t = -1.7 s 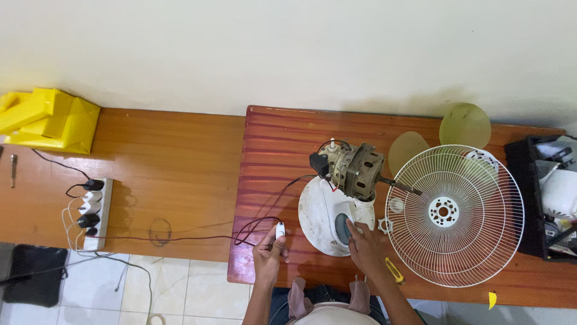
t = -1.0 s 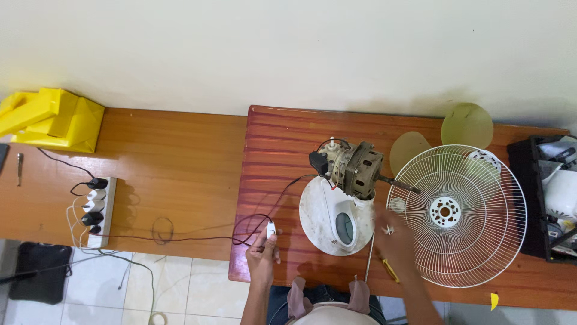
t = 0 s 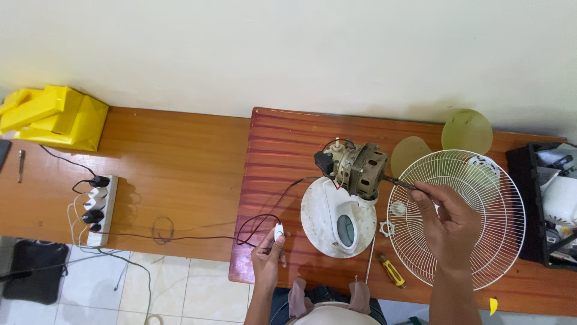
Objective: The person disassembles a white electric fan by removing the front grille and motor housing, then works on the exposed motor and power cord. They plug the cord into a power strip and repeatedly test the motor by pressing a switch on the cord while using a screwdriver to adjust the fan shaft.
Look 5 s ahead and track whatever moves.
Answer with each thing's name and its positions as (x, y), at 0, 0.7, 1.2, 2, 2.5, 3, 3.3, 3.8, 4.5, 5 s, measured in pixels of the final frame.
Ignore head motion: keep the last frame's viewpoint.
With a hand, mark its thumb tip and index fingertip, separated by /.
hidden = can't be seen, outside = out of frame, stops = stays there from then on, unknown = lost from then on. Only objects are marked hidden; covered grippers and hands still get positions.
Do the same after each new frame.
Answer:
white inline switch on a dark red power cord: (279, 232) (281, 232) (282, 234) (293, 236) (314, 247) (313, 246) (315, 248) (316, 249) (326, 236) (326, 236)
left hand: (282, 237)/(280, 227) (283, 237)/(283, 227) (287, 237)/(287, 228) (297, 243)/(294, 230) (306, 259)/(303, 236) (283, 257)/(288, 242) (285, 258)/(291, 246) (280, 251)/(271, 244) (284, 238)/(280, 234) (325, 295)/(333, 295)
right hand: (414, 194)/(417, 184) (355, 240)/(352, 230) (355, 239)/(352, 227) (358, 239)/(349, 223) (325, 248)/(319, 242) (322, 247)/(316, 239) (323, 247)/(316, 238) (320, 250)/(316, 241) (333, 234)/(325, 228) (321, 244)/(322, 228)

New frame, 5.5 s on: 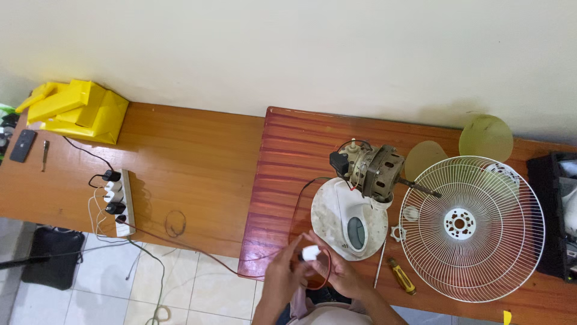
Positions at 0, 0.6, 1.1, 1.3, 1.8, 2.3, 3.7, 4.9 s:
white inline switch on a dark red power cord: (310, 253) (255, 253) (289, 259) (302, 261) (308, 252) (303, 242) (300, 240) (318, 240)
left hand: (306, 263)/(298, 235) (265, 255)/(262, 246) (291, 227)/(319, 224) (293, 203)/(301, 200) (308, 261)/(308, 242) (307, 250)/(304, 235) (303, 246)/(301, 234) (321, 246)/(322, 232)
right hand: (317, 262)/(313, 235) (338, 247)/(322, 236) (328, 279)/(316, 276) (337, 262)/(329, 254) (345, 237)/(343, 226) (346, 239)/(346, 222) (433, 190)/(434, 188) (411, 220)/(409, 214)

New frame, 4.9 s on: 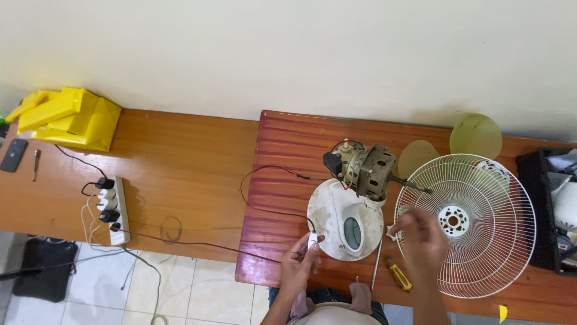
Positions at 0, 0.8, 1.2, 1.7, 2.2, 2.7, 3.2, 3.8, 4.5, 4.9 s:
white inline switch on a dark red power cord: (313, 240) (313, 248) (313, 248) (312, 247) (310, 242) (322, 242) (323, 242) (327, 227) (326, 226) (323, 231)
exposed metal fan motor with shaft: (365, 169) (367, 172) (366, 172) (371, 173) (371, 184) stops
left hand: (315, 246)/(316, 232) (315, 248)/(317, 237) (315, 249)/(316, 237) (316, 250)/(316, 238) (318, 248)/(317, 238) (320, 251)/(321, 241) (325, 249)/(326, 239) (328, 233)/(329, 222) (327, 233)/(326, 222) (324, 237)/(324, 225)
right hand: (402, 218)/(401, 211) (428, 198)/(427, 192) (425, 197)/(427, 192) (423, 202)/(428, 197) (428, 223)/(429, 219) (411, 238)/(409, 232) (358, 242)/(356, 231) (360, 244)/(358, 233) (368, 239)/(368, 229) (427, 223)/(435, 211)

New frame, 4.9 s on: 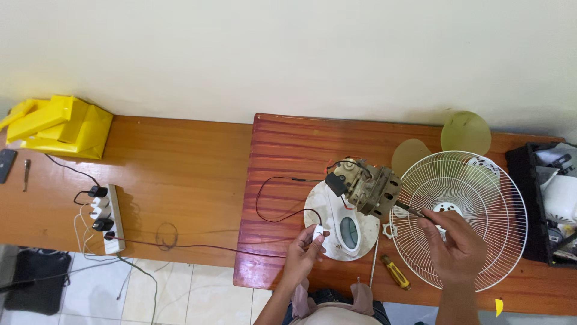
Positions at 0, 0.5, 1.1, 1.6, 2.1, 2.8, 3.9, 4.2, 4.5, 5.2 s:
white inline switch on a dark red power cord: (317, 233) (320, 234) (317, 236) (319, 245) stops
left hand: (321, 237)/(320, 225) (322, 237)/(322, 226) (320, 236)/(315, 227) (316, 227)/(312, 220) (330, 221)/(326, 214) (320, 208)/(320, 205) (317, 193)/(317, 187) (314, 191)/(320, 189) (312, 189)/(318, 189) (320, 200)/(321, 194)
right hand: (420, 221)/(427, 208) (426, 215)/(429, 205) (425, 194)/(426, 183) (420, 188)/(422, 174) (420, 188)/(422, 174) (347, 184)/(345, 164) (339, 185)/(338, 172) (339, 182)/(339, 169) (340, 186)/(339, 173) (388, 182)/(387, 171)

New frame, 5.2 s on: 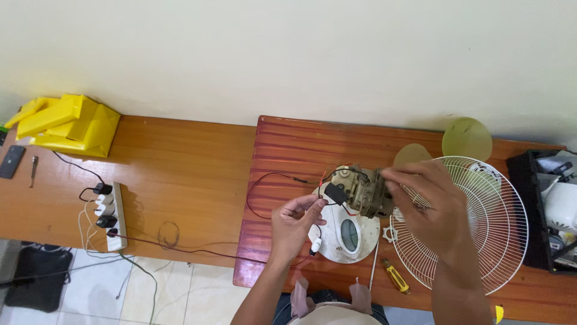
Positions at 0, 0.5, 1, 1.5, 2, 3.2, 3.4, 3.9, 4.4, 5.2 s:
white inline switch on a dark red power cord: (316, 245) (316, 245) (316, 245) (316, 245) (316, 245) (313, 245) (314, 245) (316, 238) (329, 236) (328, 231)
left hand: (321, 203)/(322, 197) (341, 202)/(329, 177) (342, 193)/(335, 171) (341, 192)/(334, 172) (337, 194)/(324, 173) (311, 251)/(312, 240) (311, 252)/(312, 241) (316, 249)/(316, 238) (318, 252)/(317, 248) (321, 244)/(317, 235)
right hand: (387, 185)/(387, 174) (412, 212)/(411, 209) (408, 221)/(409, 217) (412, 215)/(411, 211) (417, 220)/(415, 216) (355, 237)/(356, 231) (354, 236)/(356, 231) (319, 246)/(321, 238) (322, 240)/(322, 233) (322, 236)/(322, 228)

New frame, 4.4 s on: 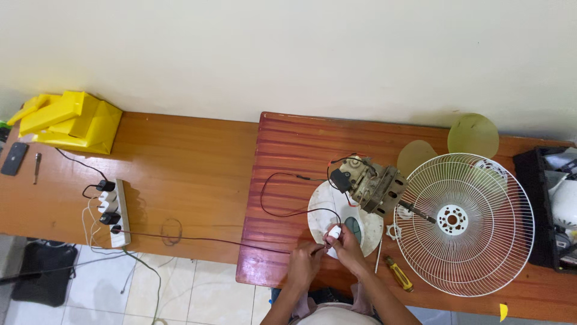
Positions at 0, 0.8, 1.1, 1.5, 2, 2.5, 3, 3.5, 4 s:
left hand: (324, 248)/(322, 245) (327, 241)/(323, 231) (329, 234)/(325, 220) (328, 251)/(329, 247) (324, 251)/(327, 251) (326, 249)/(329, 246) (327, 247)/(328, 244) stops

